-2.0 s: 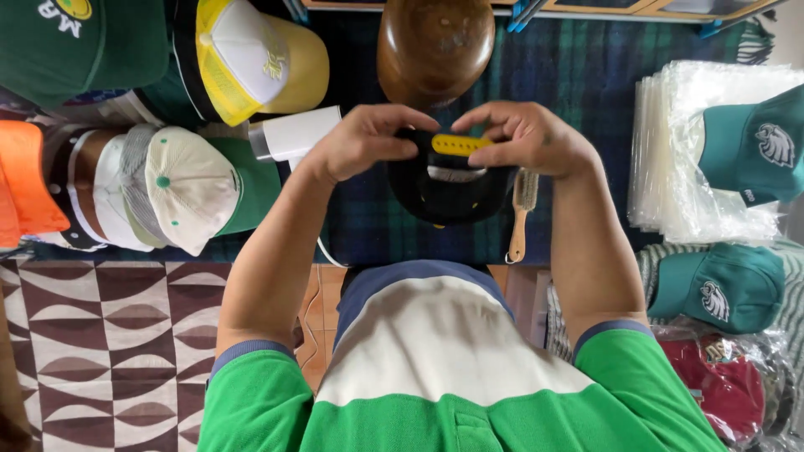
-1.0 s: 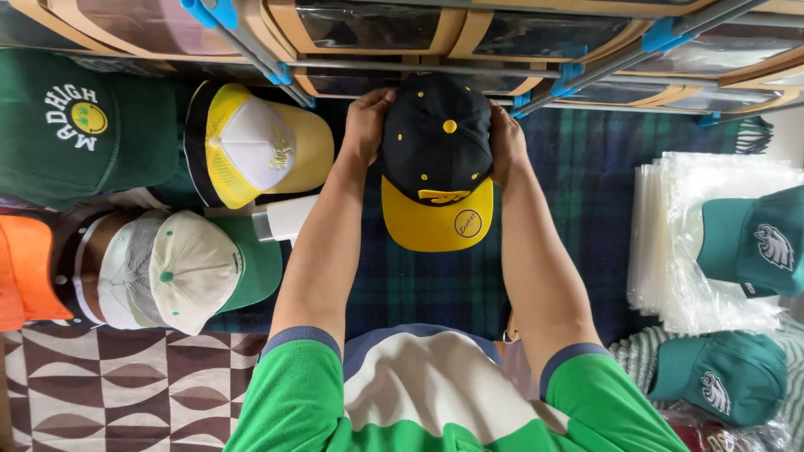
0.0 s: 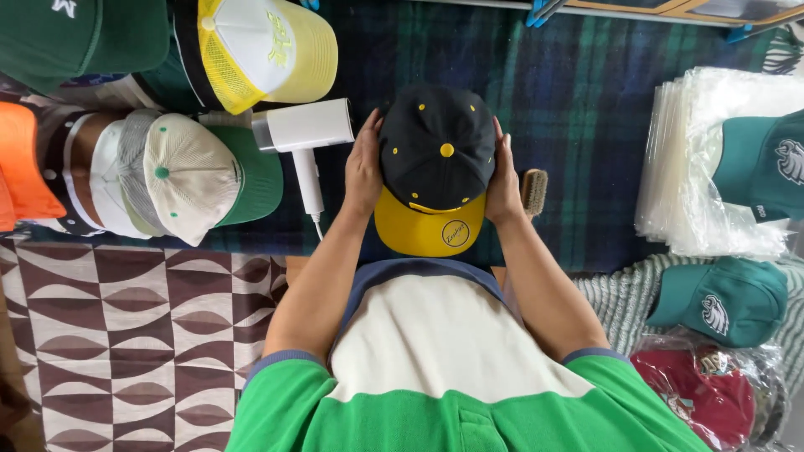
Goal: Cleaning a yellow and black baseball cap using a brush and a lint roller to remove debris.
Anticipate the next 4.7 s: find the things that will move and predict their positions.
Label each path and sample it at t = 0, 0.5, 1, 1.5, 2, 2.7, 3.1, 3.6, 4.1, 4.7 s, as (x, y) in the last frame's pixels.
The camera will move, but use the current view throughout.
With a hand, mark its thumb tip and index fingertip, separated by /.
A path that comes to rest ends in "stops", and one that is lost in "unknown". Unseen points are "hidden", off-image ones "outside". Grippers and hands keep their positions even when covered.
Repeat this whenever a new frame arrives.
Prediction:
black and yellow baseball cap: (433, 169) (432, 166) (431, 177) (433, 170) (429, 178) (432, 169) (433, 169) (439, 181) (443, 185) (441, 170)
wooden brush: (534, 197) (534, 197) (534, 197) (534, 197) (534, 197) (534, 201) (534, 203) (448, 161) (454, 169) (506, 142)
left hand: (367, 131)/(378, 108) (385, 197)/(381, 187) (428, 95)/(428, 89) (427, 75)/(432, 91) (435, 98)/(438, 82) (393, 70)/(402, 79) (386, 197)/(386, 193) (404, 169)/(384, 136) (404, 146)/(391, 111) (406, 121)/(399, 98)
right hand: (507, 139)/(497, 121) (469, 200)/(473, 188) (448, 107)/(444, 82) (449, 77)/(451, 82) (447, 97)/(441, 79) (499, 79)/(490, 74) (519, 220)/(551, 204) (466, 188)/(469, 161) (474, 190)/(477, 161) (513, 157)/(508, 153)

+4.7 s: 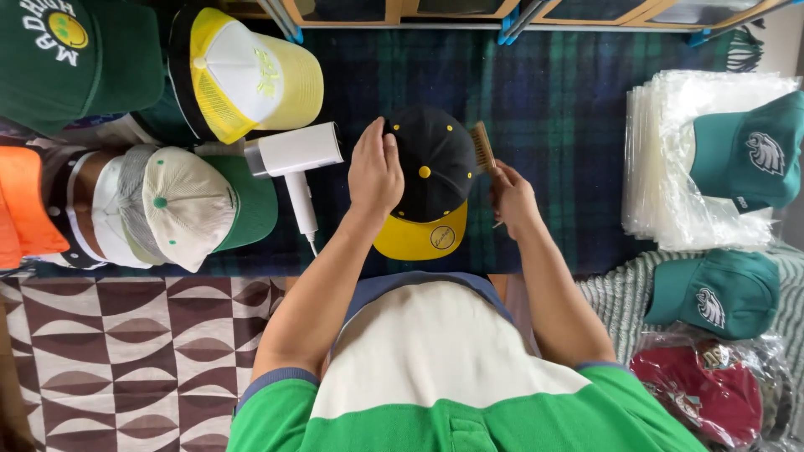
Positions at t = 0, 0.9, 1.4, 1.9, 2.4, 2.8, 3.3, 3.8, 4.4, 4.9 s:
wooden brush: (485, 153) (438, 142) (485, 147) (468, 181) (487, 188) (456, 124) (497, 171) (488, 191) (489, 161) (493, 183)
left hand: (391, 141)/(383, 120) (380, 145)/(365, 115) (403, 125)/(398, 109) (403, 118)/(398, 104) (398, 120)/(394, 106) (396, 117)/(397, 106) (395, 116)/(399, 107) (395, 116)/(396, 103) (389, 118)/(394, 111) (382, 117)/(387, 119)
right hand: (496, 168)/(491, 164) (466, 172)/(465, 148) (496, 173)/(489, 162) (477, 218)/(487, 196) (494, 218)/(492, 199) (481, 151)/(476, 138) (502, 199)/(505, 182) (495, 217)/(494, 200) (497, 188)/(494, 171) (498, 209)/(497, 209)

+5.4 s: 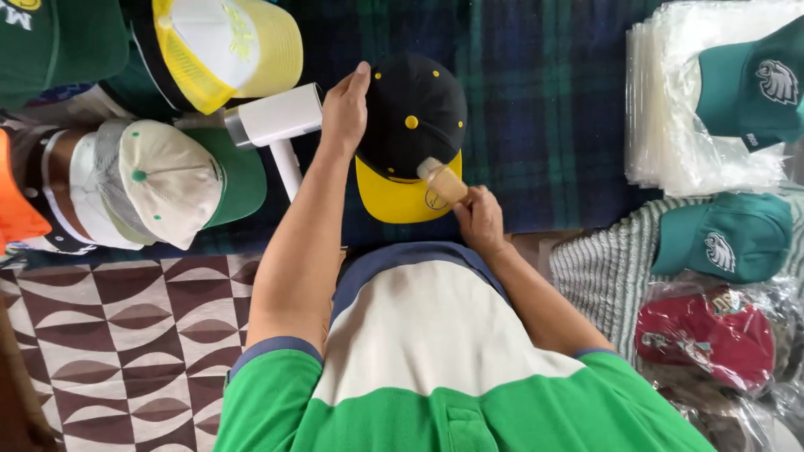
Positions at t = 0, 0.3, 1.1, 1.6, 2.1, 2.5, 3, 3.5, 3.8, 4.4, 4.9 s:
wooden brush: (445, 183) (417, 145) (379, 62) (373, 33) (356, 51) (371, 15) (337, 77) (336, 89) (366, 31) (406, 59) (339, 127)
left hand: (362, 64)/(365, 103) (359, 61)/(366, 66) (372, 102)/(359, 80) (356, 69)/(348, 37) (335, 48)/(336, 57) (349, 27)/(350, 31) (325, 110)/(314, 82) (312, 114)/(318, 100) (338, 59)/(338, 27) (380, 101)/(375, 57) (342, 170)/(325, 142)
right hand: (457, 203)/(467, 199) (449, 170)/(454, 162) (424, 137)/(423, 114) (433, 133)/(428, 126) (430, 131)/(425, 124) (429, 134)/(428, 127) (437, 120)/(446, 111) (434, 123)/(441, 113) (436, 122)/(443, 111) (461, 85)/(460, 84) (417, 69)/(416, 51)

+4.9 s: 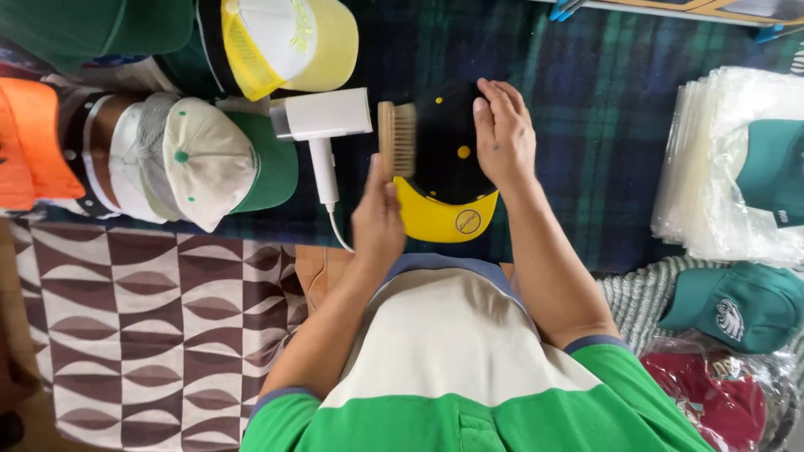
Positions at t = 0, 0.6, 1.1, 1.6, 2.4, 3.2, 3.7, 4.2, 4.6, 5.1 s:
wooden brush: (393, 144) (473, 174) (396, 169) (435, 161) (450, 66) (430, 173) (415, 194) (419, 219) (480, 227) (505, 218)
left hand: (389, 188)/(376, 157) (443, 210)/(447, 184) (392, 213)/(377, 182) (408, 205)/(417, 181) (421, 76)/(423, 87) (416, 211)/(408, 186) (436, 228)/(424, 221) (355, 194)/(401, 200) (398, 202)/(405, 197) (396, 201)/(402, 197)
right hand: (482, 101)/(482, 81) (492, 93)/(486, 81) (499, 88)/(484, 79) (497, 86)/(484, 78) (527, 129)/(517, 115) (520, 122)/(507, 110) (425, 244)/(427, 217) (441, 250)/(448, 231) (497, 259)/(508, 251) (520, 244)/(529, 236)

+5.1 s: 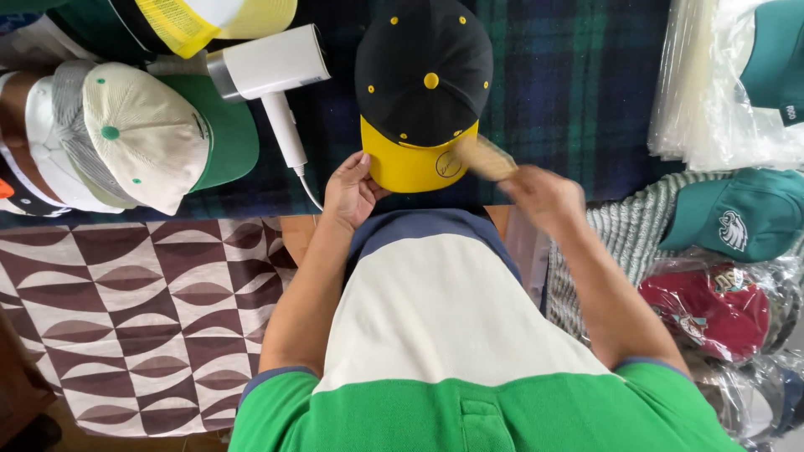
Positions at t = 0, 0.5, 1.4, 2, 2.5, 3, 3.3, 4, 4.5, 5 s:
wooden brush: (486, 159) (520, 140) (522, 58) (507, 122) (501, 101) (525, 71) (505, 75) (465, 3) (500, 98) (436, 214)
right hand: (505, 185)/(514, 175) (536, 172)/(550, 161) (524, 107)/(526, 121) (508, 156)/(509, 162) (505, 143)/(498, 155) (526, 112)/(509, 132) (512, 123)/(511, 128) (492, 40)/(509, 65) (509, 128)/(493, 154) (460, 231)/(470, 218)

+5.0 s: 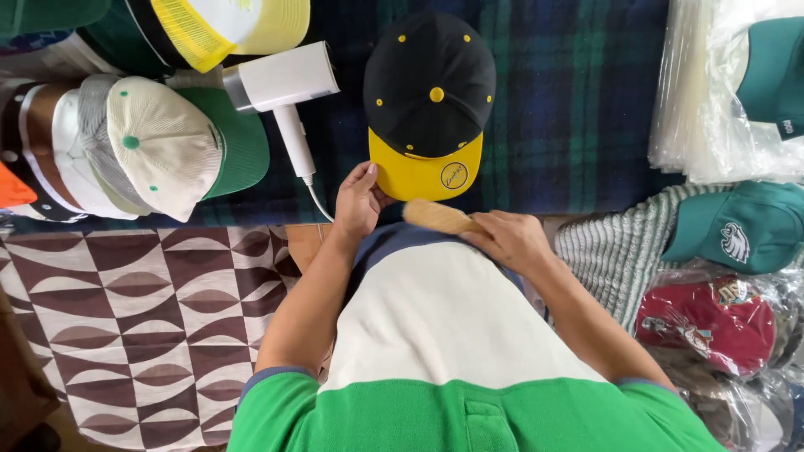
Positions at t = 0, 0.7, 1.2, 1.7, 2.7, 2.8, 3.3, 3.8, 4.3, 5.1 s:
black and yellow baseball cap: (428, 107) (430, 102) (426, 101) (427, 104) (427, 106) (430, 103) (430, 103) (427, 109) (428, 112) (409, 90)
wooden brush: (441, 218) (400, 191) (424, 170) (485, 168) (526, 93) (560, 99) (447, 145) (338, 139) (341, 101) (514, 63)
left hand: (371, 164)/(382, 163) (346, 167)/(376, 164) (374, 169)/(380, 166) (375, 170)/(380, 167) (370, 169)/(372, 168) (369, 170)/(372, 172) (428, 173)/(425, 171) (333, 169)/(352, 179) (334, 120)/(327, 141) (490, 111)/(484, 117)
right hand: (464, 235)/(475, 222) (426, 209)/(433, 207) (456, 162)/(467, 169) (500, 191)/(512, 185) (524, 121)/(509, 144) (548, 143)/(528, 150) (492, 141)/(490, 132) (479, 114)/(488, 107) (490, 100)/(502, 76) (470, 140)/(488, 87)

